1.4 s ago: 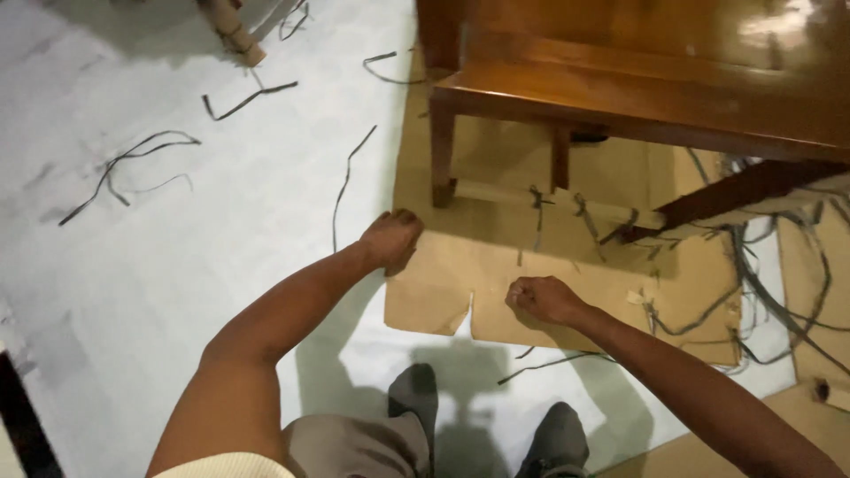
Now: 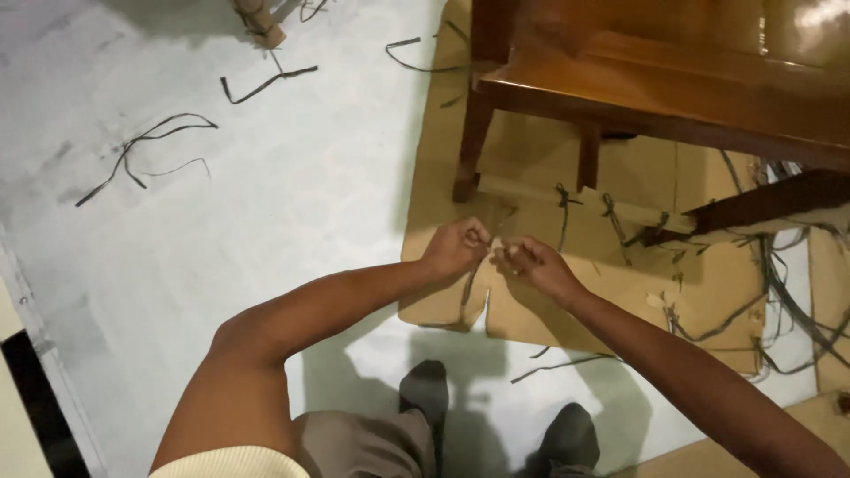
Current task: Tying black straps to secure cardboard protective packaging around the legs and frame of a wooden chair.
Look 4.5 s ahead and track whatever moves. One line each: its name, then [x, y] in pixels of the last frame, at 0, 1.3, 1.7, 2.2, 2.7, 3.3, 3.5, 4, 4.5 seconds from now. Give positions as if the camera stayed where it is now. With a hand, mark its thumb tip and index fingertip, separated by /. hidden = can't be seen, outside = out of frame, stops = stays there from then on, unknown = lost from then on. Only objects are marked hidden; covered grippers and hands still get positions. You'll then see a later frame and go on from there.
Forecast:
black strap: [481, 255] [509, 249] [511, 234] [510, 221] [507, 216] [493, 203] [495, 200] [513, 177] [513, 182]
left hand: [486, 248]/[488, 240] [502, 226]/[495, 225] [504, 201]/[508, 166] [524, 171]/[508, 150] [523, 167]/[525, 168] [490, 199]/[485, 195] [493, 195]/[494, 190] [490, 201]/[505, 198] [504, 198]/[516, 178]
right hand: [512, 251]/[502, 246] [511, 252]/[505, 248] [515, 240]/[509, 233] [511, 217]/[512, 200] [510, 229]/[503, 227] [491, 204]/[495, 212] [500, 209]/[503, 212] [522, 152]/[514, 160] [526, 178]/[515, 184]

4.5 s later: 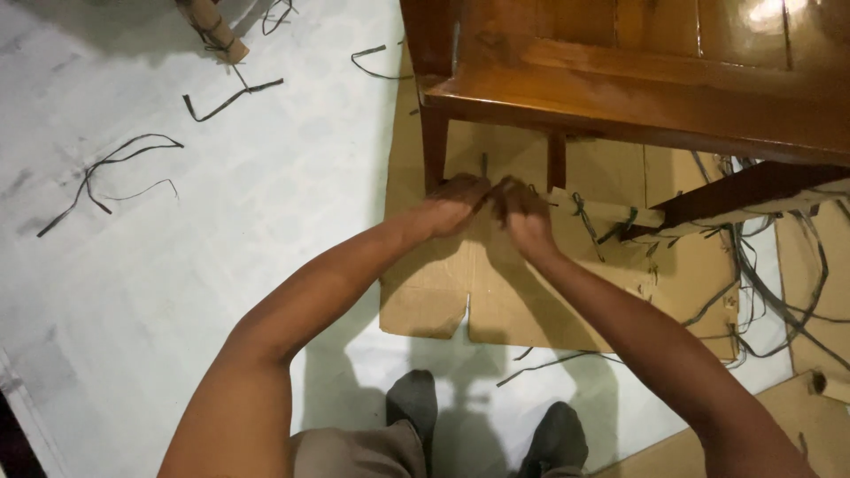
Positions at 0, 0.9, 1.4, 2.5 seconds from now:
black strap: [493, 191] [486, 202] [478, 214] [489, 195]
right hand: [504, 189]/[494, 195] [483, 217]/[472, 221] [476, 229]/[470, 235] [497, 198]/[498, 201]

